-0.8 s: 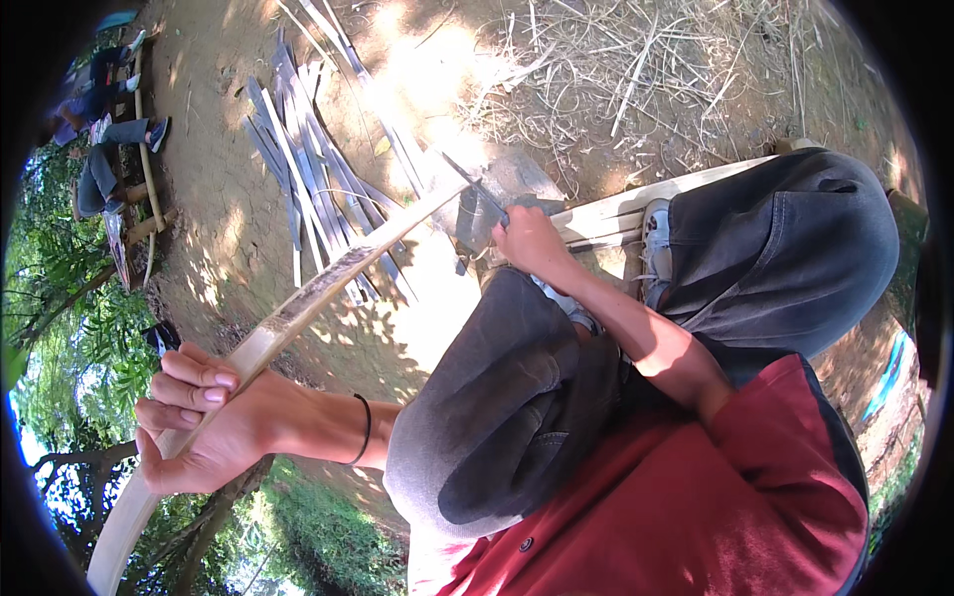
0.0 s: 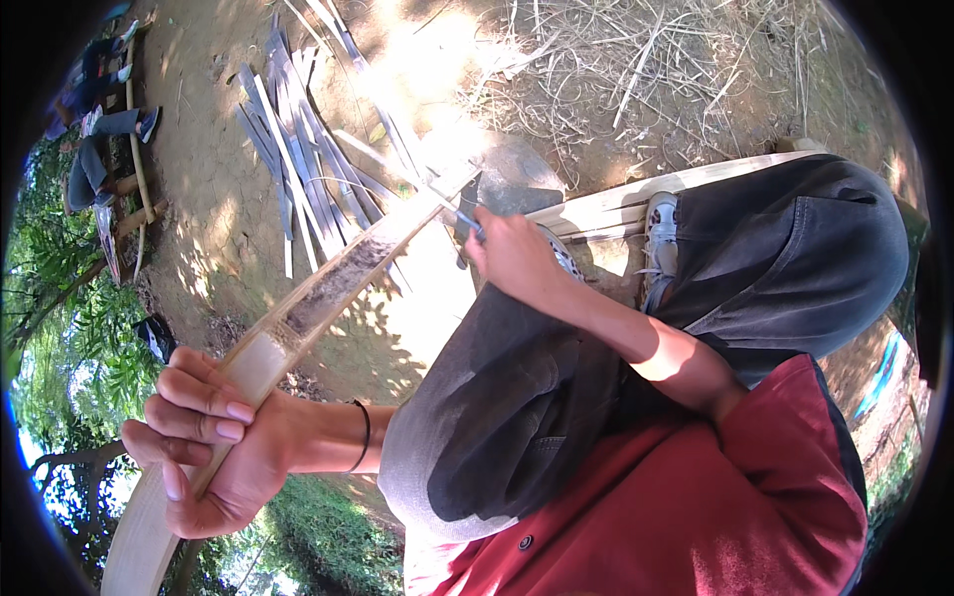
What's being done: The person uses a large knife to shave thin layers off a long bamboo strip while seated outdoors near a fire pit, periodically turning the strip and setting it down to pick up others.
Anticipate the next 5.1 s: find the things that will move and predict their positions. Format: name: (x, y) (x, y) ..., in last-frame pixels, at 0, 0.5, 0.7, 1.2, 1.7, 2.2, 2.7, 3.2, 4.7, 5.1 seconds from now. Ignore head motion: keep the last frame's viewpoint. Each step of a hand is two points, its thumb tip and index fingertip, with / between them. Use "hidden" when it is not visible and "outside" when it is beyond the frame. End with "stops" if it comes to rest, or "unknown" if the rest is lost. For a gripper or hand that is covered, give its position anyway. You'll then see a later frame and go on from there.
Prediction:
long bamboo strip: (276, 343) (271, 343) (258, 339) (259, 354) (254, 356) (277, 343) (267, 341) (283, 341) (276, 335) (275, 337)
large knife: (425, 186) (466, 182) (351, 235) (343, 245) (336, 253) (356, 242) (344, 245) (340, 248) (409, 196) (474, 187)
left hand: (162, 486)/(190, 463) (155, 476)/(184, 456) (143, 468)/(175, 453) (163, 475)/(192, 456) (151, 452)/(183, 457) (158, 456)/(199, 465) (148, 442)/(192, 459) (149, 455)/(200, 470) (145, 448)/(192, 464) (147, 447)/(197, 462)
right hand: (476, 240)/(487, 234) (487, 227)/(499, 225) (437, 286)/(451, 278) (441, 303)/(450, 282) (432, 317)/(446, 301) (455, 295)/(465, 279) (436, 303)/(449, 287) (448, 303)/(460, 286) (468, 254)/(479, 246) (486, 229)/(497, 223)

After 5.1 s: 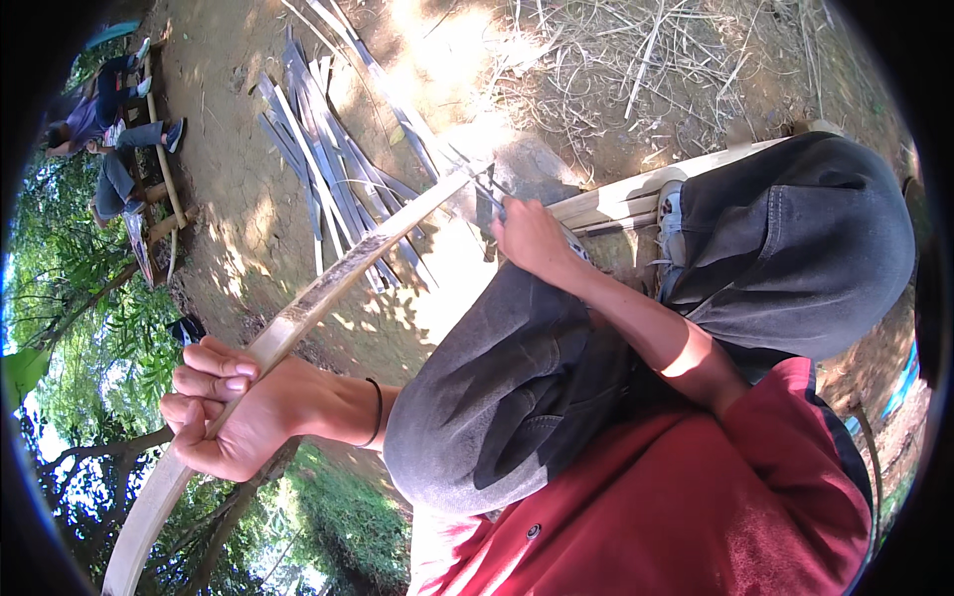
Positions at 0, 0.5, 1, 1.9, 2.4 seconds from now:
long bamboo strip: (286, 326) (254, 345) (231, 375) (269, 394) (204, 410)
large knife: (480, 186) (489, 179) (363, 232) (432, 194) (472, 143)
left hand: (175, 414)/(216, 429) (176, 389)/(209, 402) (209, 409)/(218, 400) (244, 450)/(254, 435) (205, 410)/(206, 401)
right hand: (493, 225)/(505, 220) (505, 221)/(520, 219) (442, 268)/(450, 254) (482, 239)/(495, 231) (509, 182)/(533, 187)

